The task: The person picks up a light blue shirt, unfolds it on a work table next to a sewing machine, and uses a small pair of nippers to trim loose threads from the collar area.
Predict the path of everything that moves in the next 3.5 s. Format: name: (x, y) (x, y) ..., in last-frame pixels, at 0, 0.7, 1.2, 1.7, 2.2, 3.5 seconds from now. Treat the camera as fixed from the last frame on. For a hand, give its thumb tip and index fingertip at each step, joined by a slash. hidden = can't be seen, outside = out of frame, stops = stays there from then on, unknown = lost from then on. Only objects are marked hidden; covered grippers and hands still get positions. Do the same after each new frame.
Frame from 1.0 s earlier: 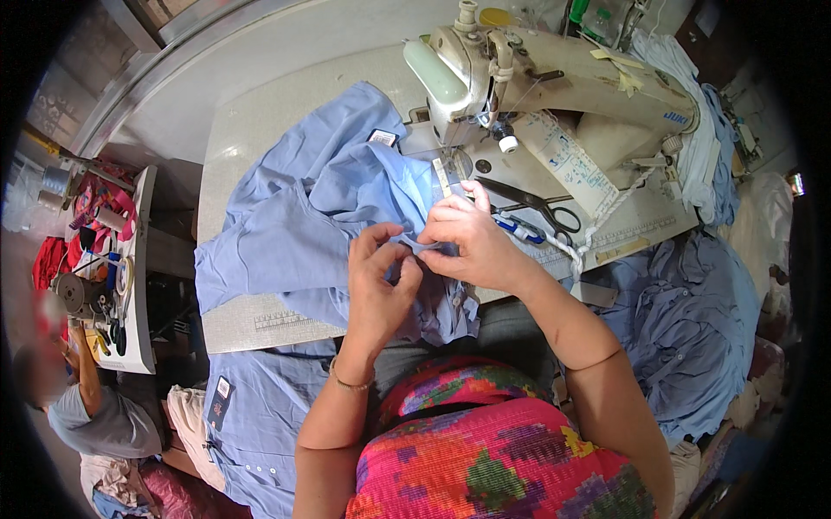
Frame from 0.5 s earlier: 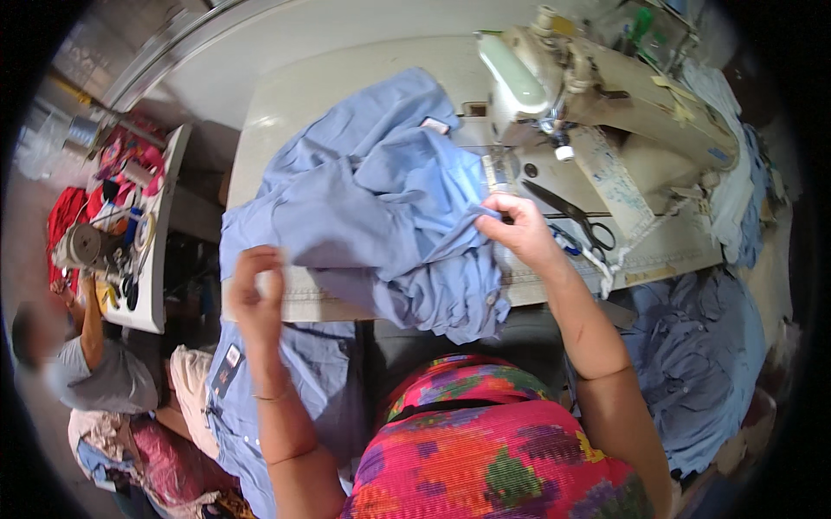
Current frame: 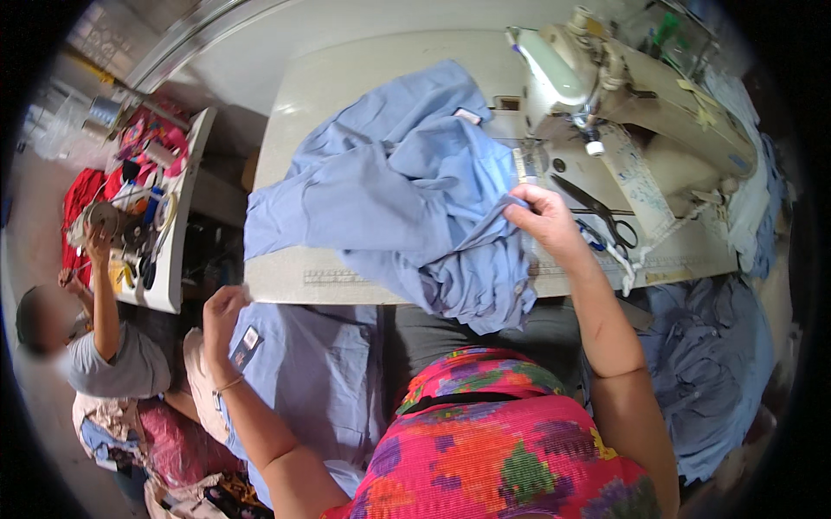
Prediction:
light blue shirt: (396, 201) (406, 189) (406, 191) (412, 189) stops
left hand: (241, 297)/(244, 294) (458, 237)/(456, 228) (369, 183)/(380, 189) (378, 188)/(387, 185) (385, 200)/(380, 179) (462, 214)/(462, 202)
right hand: (504, 213)/(503, 211) (478, 222)/(470, 212) (479, 206)/(482, 205) (495, 200)/(488, 200) (498, 196)/(486, 198) (497, 207)/(492, 203)

